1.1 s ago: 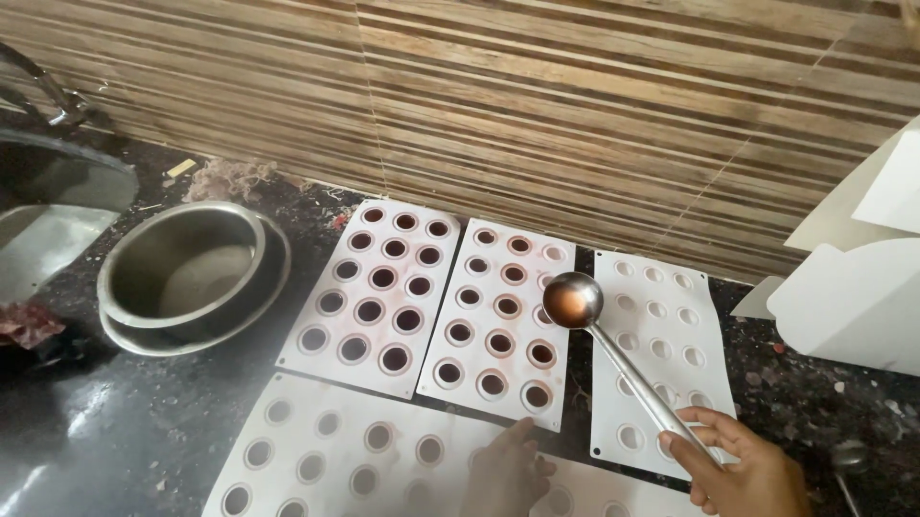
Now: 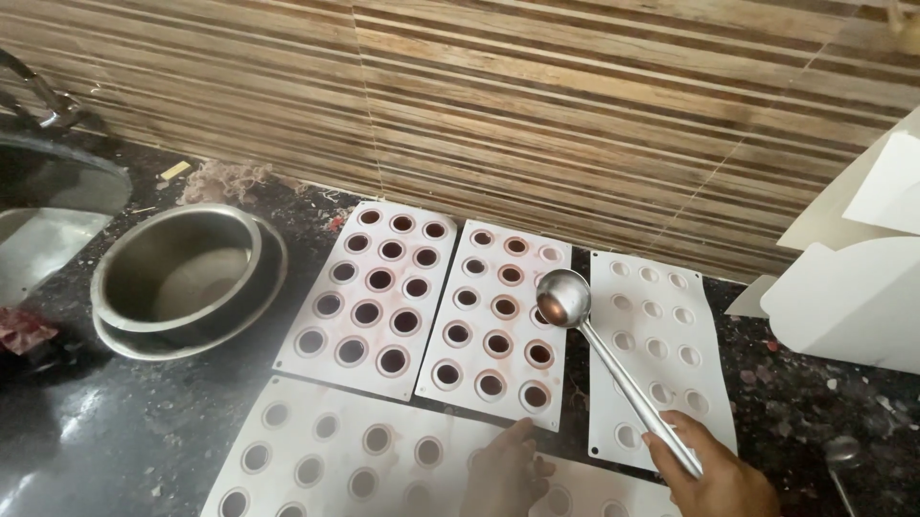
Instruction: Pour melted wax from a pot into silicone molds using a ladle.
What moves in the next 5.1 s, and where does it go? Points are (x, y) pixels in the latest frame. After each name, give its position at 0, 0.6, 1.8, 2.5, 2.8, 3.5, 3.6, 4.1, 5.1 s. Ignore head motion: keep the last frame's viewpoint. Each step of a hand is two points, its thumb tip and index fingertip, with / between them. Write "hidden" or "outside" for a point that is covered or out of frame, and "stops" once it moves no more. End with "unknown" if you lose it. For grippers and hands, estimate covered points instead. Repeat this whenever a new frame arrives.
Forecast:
long-handled steel ladle: (609, 360) (598, 365) (594, 367) (392, 428) outside outside outside outside outside
left hand: (525, 446)/(526, 426) (537, 465)/(532, 426) (519, 447)/(526, 422) outside outside outside outside outside outside
right hand: (645, 450)/(662, 426) (635, 455)/(654, 432) (636, 457)/(646, 433) outside/(462, 480) outside outside outside outside outside

